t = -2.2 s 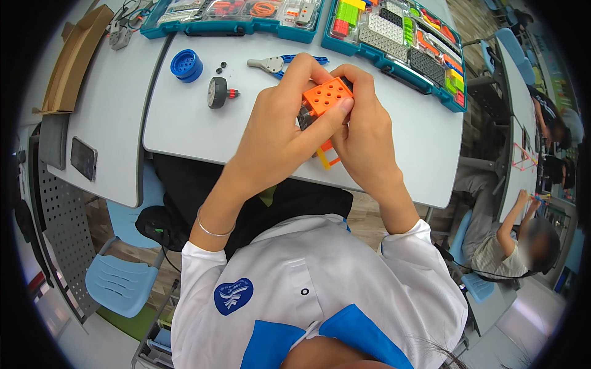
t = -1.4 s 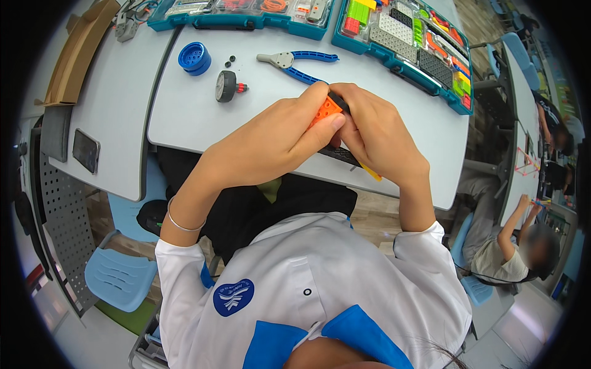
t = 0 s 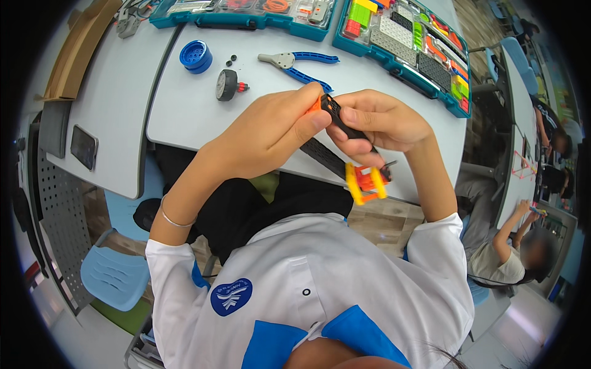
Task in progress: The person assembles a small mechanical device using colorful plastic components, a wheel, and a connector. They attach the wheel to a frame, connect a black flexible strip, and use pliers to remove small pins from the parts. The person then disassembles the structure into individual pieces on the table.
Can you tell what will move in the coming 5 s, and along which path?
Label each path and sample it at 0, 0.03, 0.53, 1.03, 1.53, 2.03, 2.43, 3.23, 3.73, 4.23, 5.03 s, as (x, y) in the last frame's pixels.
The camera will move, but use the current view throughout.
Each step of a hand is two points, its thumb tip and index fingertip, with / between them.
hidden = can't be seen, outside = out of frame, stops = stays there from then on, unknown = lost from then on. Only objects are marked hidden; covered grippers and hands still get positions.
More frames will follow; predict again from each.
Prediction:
orange perforated plate: (315, 106) (313, 106) (308, 141) (312, 135) (233, 70) (276, 92) (280, 88) stops
orange perforated plate: hidden hidden hidden hidden hidden hidden hidden hidden (275, 113) (274, 110) (279, 133)
black perforated strip: (325, 157) (326, 157) (324, 175) (330, 166) (329, 150) (331, 130) (339, 97) (338, 87) (332, 96) (329, 98) (339, 129)
black perforated strip: (349, 128) (350, 127) (344, 149) (345, 143) (361, 131) (364, 106) (383, 77) (356, 111) (340, 131) (336, 141) (337, 169)
yellow and orange frame: (366, 184) (369, 183) (364, 190) (366, 183) (379, 180) (374, 166) (369, 144) (324, 132) (320, 132) (316, 131) (314, 168)
left hand: (326, 116)/(310, 118) (325, 117)/(309, 118) (323, 163)/(315, 139) (324, 156)/(314, 131) (234, 68)/(249, 80) (274, 102)/(275, 74) (289, 115)/(284, 84) (312, 128)/(305, 98) (314, 113)/(309, 97) (304, 105)/(309, 99) (315, 137)/(305, 127)
right hand: (341, 111)/(341, 139) (344, 106)/(343, 139) (337, 129)/(335, 167) (339, 125)/(331, 160) (353, 109)/(363, 148) (355, 79)/(361, 118) (390, 41)/(384, 74) (385, 56)/(406, 1) (336, 112)/(347, 95) (332, 112)/(346, 106) (335, 146)/(336, 150)

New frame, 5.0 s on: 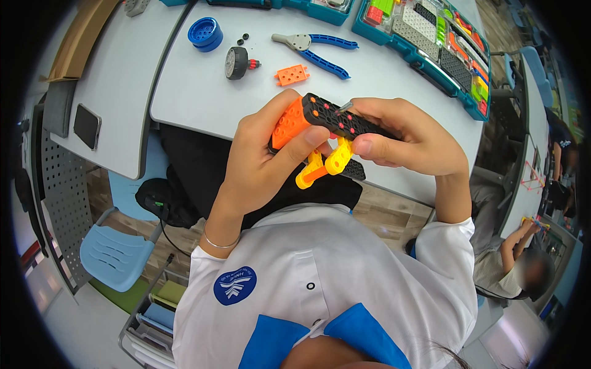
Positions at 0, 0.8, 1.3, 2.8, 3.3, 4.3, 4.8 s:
orange perforated plate: (289, 123) (286, 118) (294, 73) (281, 58) (270, 56) (154, 92) (288, 89)
black perforated strip: (356, 124) (348, 123) (324, 71) (345, 71) (336, 62) (228, 74) (338, 105)
black perforated strip: (349, 168) (346, 170) (330, 131) (313, 95) (308, 97) (229, 120) (316, 154)
yellow and orange frame: (324, 164) (317, 163) (313, 96) (332, 76) (343, 82) (317, 92) (315, 92)
small red connector block: hidden hidden hidden (299, 78) (290, 79) (179, 107) hidden
left hand: (329, 131)/(318, 118) (320, 127)/(321, 113) (313, 68)/(324, 83) (296, 51)/(310, 60) (285, 44)/(301, 53) (159, 79)/(186, 73) (306, 84)/(316, 90)
right hand: (350, 143)/(350, 146) (337, 140)/(350, 142) (335, 83)/(332, 112) (337, 96)/(339, 60) (347, 103)/(350, 64) (330, 108)/(331, 76) (327, 115)/(323, 117)

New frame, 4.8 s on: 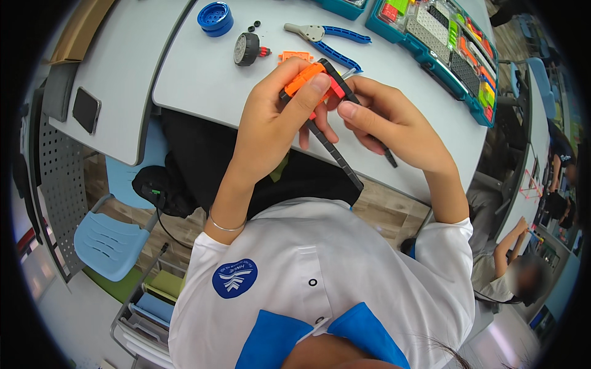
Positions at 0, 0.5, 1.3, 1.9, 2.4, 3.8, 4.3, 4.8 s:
orange perforated plate: (304, 78) (309, 76) (288, 96) (284, 79) (282, 72) (325, 48) (344, 63) (228, 61)
black perforated strip: (354, 99) (354, 88) (352, 105) (385, 85) (364, 76) (369, 77) stops
black perforated strip: (328, 148) (329, 140) (323, 152) (310, 149) (316, 128) (349, 98) (335, 139) (235, 135)
thin orange rod: hidden hidden hidden (296, 98) hidden (347, 66) (349, 79) (365, 62)
thin orange rod: hidden hidden hidden (287, 92) hidden (341, 57) (341, 75) (231, 73)
small red connector block: hidden hidden (307, 120) (280, 110) (281, 91) (331, 75) (328, 81) (228, 87)
left hand: (324, 75)/(331, 82) (335, 81)/(334, 86) (321, 74)/(325, 98) (266, 62)/(289, 98) (305, 67)/(306, 75) (337, 87)/(335, 74) (330, 82)/(344, 90) (205, 78)/(242, 91)
right hand: (342, 108)/(335, 110) (343, 100)/(344, 94) (340, 109)/(336, 142) (368, 69)/(379, 104) (354, 84)/(364, 81) (339, 124)/(344, 113) (350, 95)/(353, 98) (376, 66)/(374, 62)

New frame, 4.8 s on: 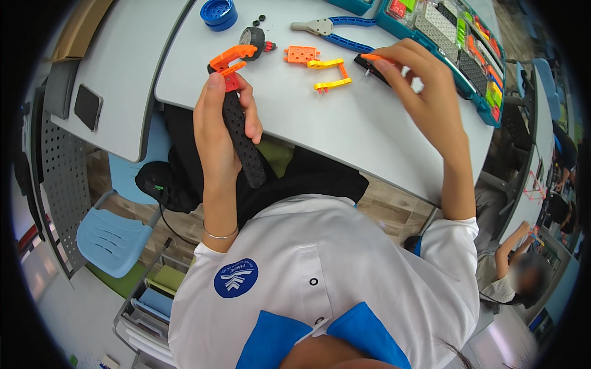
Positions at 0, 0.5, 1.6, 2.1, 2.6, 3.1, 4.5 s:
orange perforated plate: (231, 55) (253, 60) (249, 49) (312, 61) (314, 75) (322, 79) (303, 2)
black perforated strip: (238, 131) (253, 130) (255, 125) (288, 128) (293, 77) (298, 81) (261, 121)
thin orange rod: (372, 57) (288, 9) (277, 14) stops
thin orange rod: (235, 67) (256, 74) (318, 69) (299, 14) stops
small red connector block: (231, 82) (250, 85) (244, 74) (293, 73) hidden hidden (267, 87)
left hand: (207, 73)/(245, 86) (231, 75)/(263, 86) (217, 66)/(260, 84) (288, 77)/(301, 83) (301, 85)/(305, 93) (298, 91)/(312, 98) (250, 72)/(281, 95)
right hand: (384, 61)/(381, 58) (300, 10)/(301, 6) (330, 77)/(342, 61) (307, 12)/(314, 10) (311, 92)/(310, 79) (318, 97)/(320, 99) (310, 4)/outside

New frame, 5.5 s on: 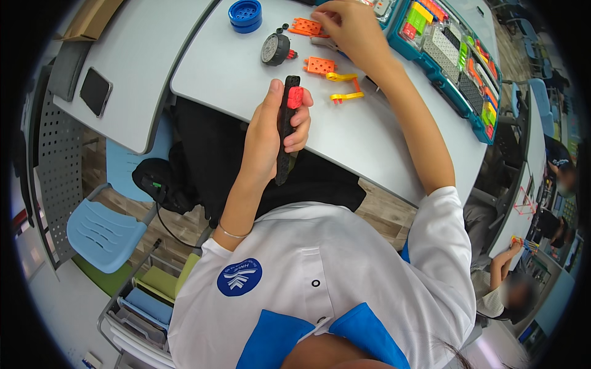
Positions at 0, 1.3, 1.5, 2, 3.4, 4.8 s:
black perforated strip: (286, 131) (337, 103) (327, 102) (302, 102) (239, 64) (239, 64)
small red connector block: (295, 97) (351, 98) (352, 87) (375, 75) (347, 101) (321, 87)
short metal axle: hidden (329, 93) (335, 86) (363, 68) (342, 92) (336, 90)
blue-handled gray pliers: (332, 43) (332, 43) (332, 43) (332, 43) (332, 43) (361, 52)
left hand: (272, 79)/(310, 105) (329, 114)/(332, 120) (305, 97)/(317, 107) (276, 69)/(330, 94) (347, 117)/(347, 86) (326, 102)/(314, 86)
right hand: (322, 15)/(325, 13) (335, 112)/(346, 117) (345, 96)/(352, 110) (363, 86)/(369, 84) (337, 117)/(355, 95) (376, 76)/(385, 48)

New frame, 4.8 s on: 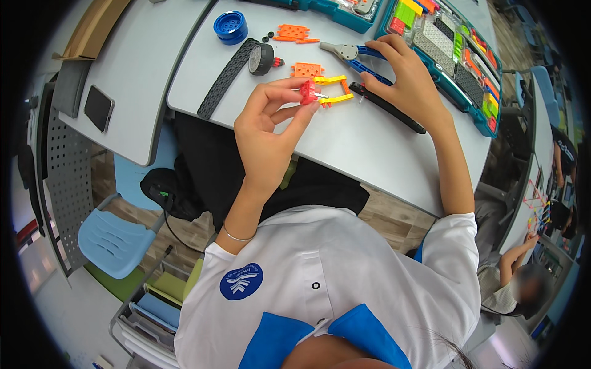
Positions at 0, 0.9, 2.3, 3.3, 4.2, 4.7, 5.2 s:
small red connector block: (307, 93) (317, 116) (300, 106) (284, 99) (291, 102) (283, 99) (285, 99)
short metal axle: (319, 95) (327, 121) (318, 63) stops
blue-handled gray pliers: (348, 53) (344, 52) (344, 52) (341, 72) (327, 117) (312, 103) (325, 100)
left hand: (313, 107)/(299, 93) (324, 134)/(320, 101) (308, 121)/(294, 90) (293, 111)/(282, 86) (298, 118)/(291, 91) (288, 105)/(288, 90) (283, 105)/(286, 88)
right hand: (366, 75)/(373, 46) (341, 129)/(342, 121) (320, 117)/(315, 107) (368, 92)/(353, 57) (327, 131)/(318, 105) (310, 125)/(310, 92) (327, 111)/(319, 77)

